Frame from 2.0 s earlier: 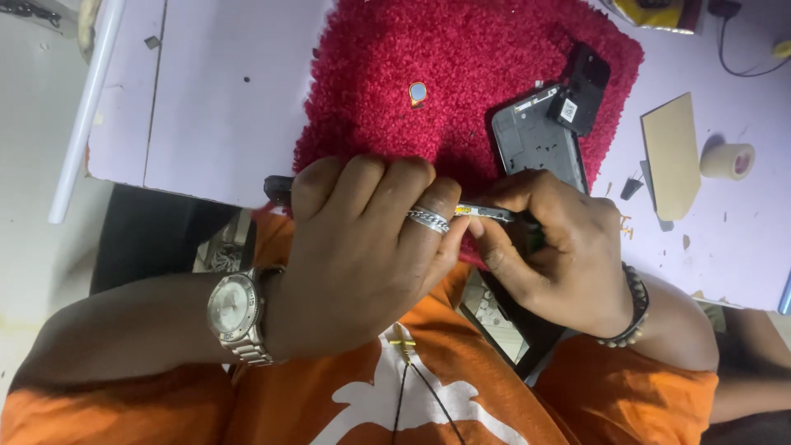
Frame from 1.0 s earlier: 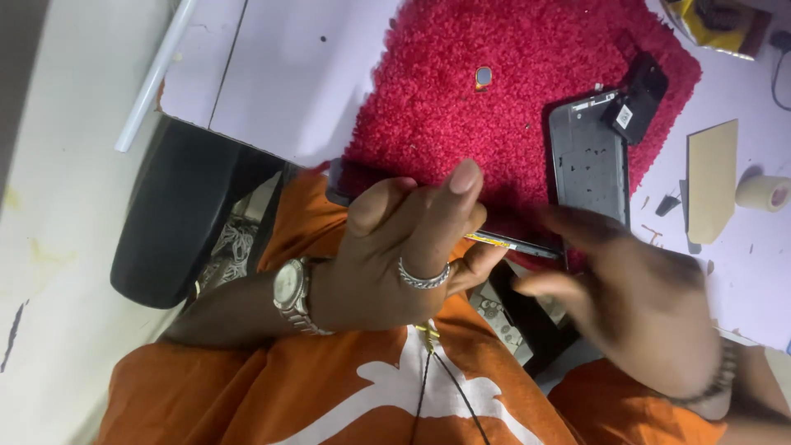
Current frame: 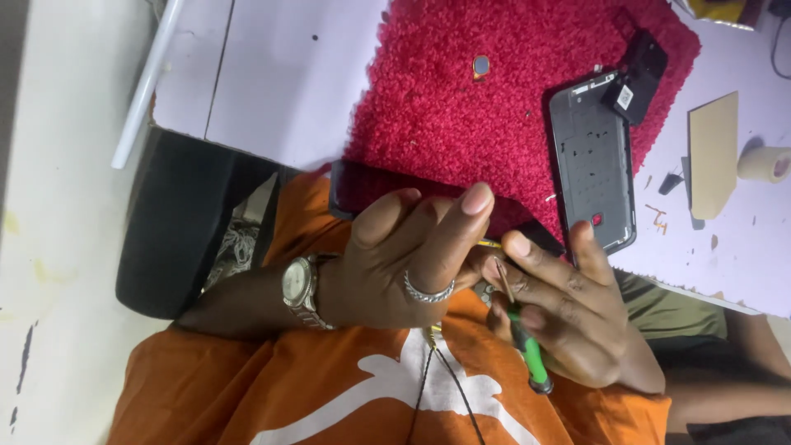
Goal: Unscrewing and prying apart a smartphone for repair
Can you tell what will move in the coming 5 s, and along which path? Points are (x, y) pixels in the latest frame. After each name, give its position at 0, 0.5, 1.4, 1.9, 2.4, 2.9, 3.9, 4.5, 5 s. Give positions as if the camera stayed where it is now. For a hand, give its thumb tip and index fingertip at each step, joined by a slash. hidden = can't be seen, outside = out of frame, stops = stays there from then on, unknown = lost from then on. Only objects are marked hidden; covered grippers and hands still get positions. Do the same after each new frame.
black smartphone without back cover: (442, 215) (439, 208) (438, 208) (438, 208) (439, 211) (432, 216) (427, 235) (434, 220) (441, 215)
green-handled screwdriver: (524, 336) (530, 336) (534, 335) (534, 342) (534, 353) (471, 301) (449, 346) (457, 308) (466, 291)
left hand: (496, 245)/(479, 192) (486, 246)/(478, 203) (484, 246)/(480, 203) (487, 243)/(482, 204) (483, 212)/(473, 229) (479, 261)/(460, 253) (483, 256)/(467, 241) (479, 264)/(472, 253) (467, 275)/(471, 255)
right hand: (500, 318)/(518, 314) (489, 314)/(505, 303) (489, 314)/(503, 301) (485, 309)/(498, 292) (489, 314)/(498, 302) (481, 317)/(481, 326) (506, 343)/(499, 310) (468, 326)/(470, 307) (469, 307)/(477, 312)

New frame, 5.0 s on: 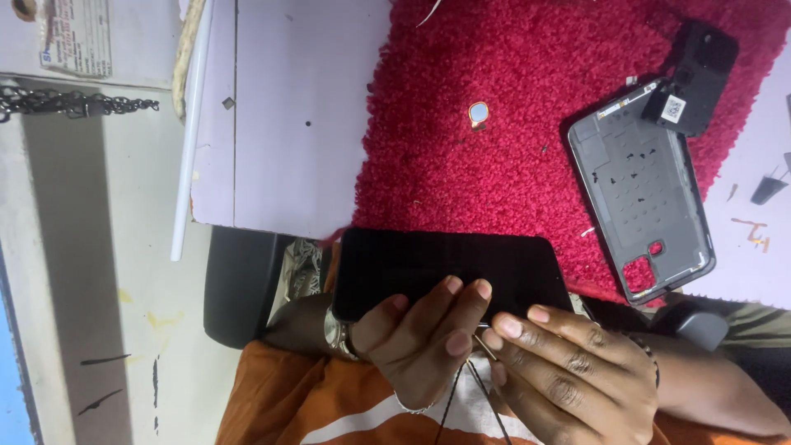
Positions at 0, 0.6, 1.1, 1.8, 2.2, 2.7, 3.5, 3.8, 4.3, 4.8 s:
black smartphone without back cover: (451, 278) (452, 285) (453, 280) (453, 275) (456, 277) (450, 280) (452, 316) (563, 354) (575, 380) (639, 414)
green-handled screwdriver: (487, 351) (547, 417) (553, 419) (552, 428) (547, 429) (518, 403) (609, 418) (625, 421) (664, 428) outside
left hand: (468, 356)/(479, 327) (478, 326)/(493, 306) (496, 308)/(493, 287) (502, 295)/(488, 287) (494, 294)/(490, 292) (469, 368)/(468, 348) (493, 405)/(426, 409) (529, 426)/outside (578, 397)/(605, 444) outside
right hand: (491, 369)/(499, 375) (504, 389)/(511, 385) (505, 375)/(511, 370) (504, 364)/(509, 366) (499, 370)/(507, 368) (487, 371)/(495, 376) (577, 425)/(601, 357) (481, 393)/(485, 354) (588, 374)/(599, 365) (658, 413)/(668, 416)

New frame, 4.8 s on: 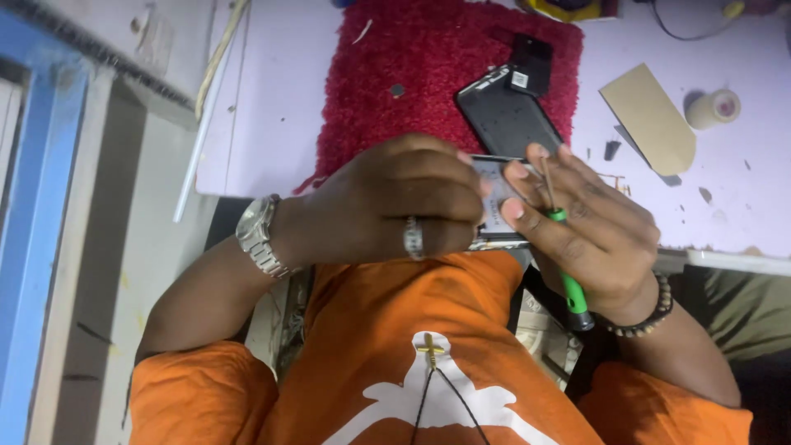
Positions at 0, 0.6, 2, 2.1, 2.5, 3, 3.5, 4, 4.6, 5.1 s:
black smartphone without back cover: (484, 201) (466, 194) (399, 291) (398, 292) (398, 295) (394, 304) (419, 249) (424, 251) (423, 232) (419, 231)
green-handled screwdriver: (564, 247) (542, 240) (432, 265) (429, 266) (429, 270) (440, 297) (477, 276) (472, 272) (462, 265) (451, 263)
left hand: (475, 232)/(471, 232) (454, 215)/(449, 220) (389, 290)/(391, 269) (390, 292)/(391, 269) (389, 295)/(391, 271) (368, 299)/(359, 314) (399, 271)/(383, 262) (392, 277)/(430, 222) (399, 242)/(417, 207) (399, 246)/(420, 214)
right hand: (512, 220)/(507, 205) (505, 215)/(492, 201) (413, 299)/(407, 259) (410, 300)/(405, 261) (407, 305)/(405, 264) (415, 365)/(411, 259) (418, 299)/(458, 237) (422, 309)/(448, 235) (416, 282)/(425, 234) (411, 288)/(416, 237)

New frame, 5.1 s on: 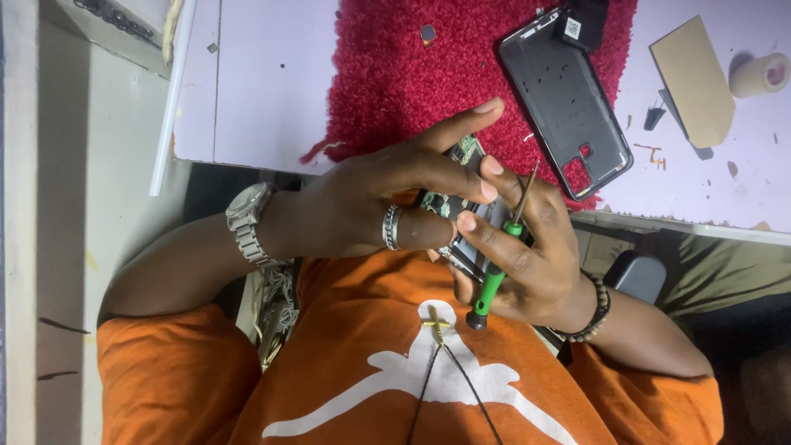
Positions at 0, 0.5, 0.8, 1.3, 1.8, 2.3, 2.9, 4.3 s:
black smartphone without back cover: (472, 213) (474, 206) (470, 227) (443, 240) (439, 269) (437, 279) stops
green-handled screwdriver: (504, 250) (515, 226) (503, 237) (481, 238) (482, 241) (477, 247) stops
left hand: (450, 231)/(485, 197) (449, 232)/(484, 191) (460, 214)/(479, 192) (441, 248)/(435, 219) (436, 273)/(441, 241) (441, 277)/(441, 246) stops
right hand: (454, 275)/(465, 218) (456, 257)/(492, 173) (456, 270)/(473, 184) (449, 282)/(436, 203) (461, 285)/(449, 225) (456, 293)/(447, 235) (455, 288)/(447, 234) (459, 293)/(447, 235)

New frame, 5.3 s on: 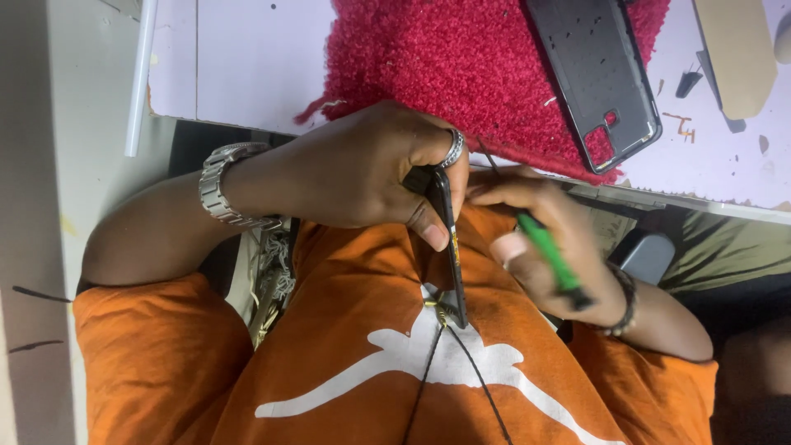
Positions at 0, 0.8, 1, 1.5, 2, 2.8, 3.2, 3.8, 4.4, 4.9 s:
green-handled screwdriver: (536, 235) (481, 230) stops
left hand: (447, 251)/(447, 217) (451, 235)/(441, 199) stops
right hand: (501, 255)/(483, 199) (463, 248)/(467, 258) stops

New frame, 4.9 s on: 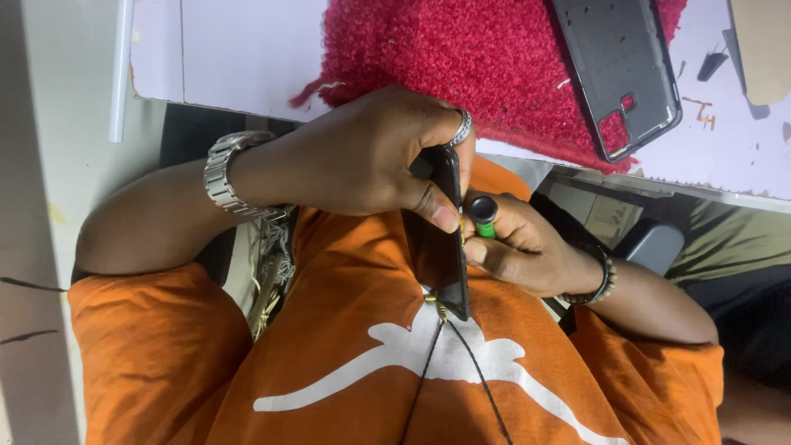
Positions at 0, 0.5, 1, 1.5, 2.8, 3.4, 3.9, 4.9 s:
black smartphone without back cover: (441, 235) (441, 235) (442, 233) (443, 233) (442, 233) (447, 235) (454, 235) (493, 3)
green-handled screwdriver: (486, 225) (485, 224) (485, 221) (485, 220) (484, 221) (484, 222) (482, 221) outside
left hand: (455, 231)/(450, 191) (457, 230)/(450, 190) (456, 227)/(454, 188) (458, 228)/(452, 188) (457, 228)/(453, 189) (457, 227)/(453, 190) (459, 229)/(456, 191) outside
right hand: (469, 246)/(476, 252) (469, 247)/(476, 252) (468, 246)/(475, 254) (469, 245)/(473, 252) (467, 246)/(478, 254) (466, 244)/(478, 255) (468, 245)/(473, 250) outside

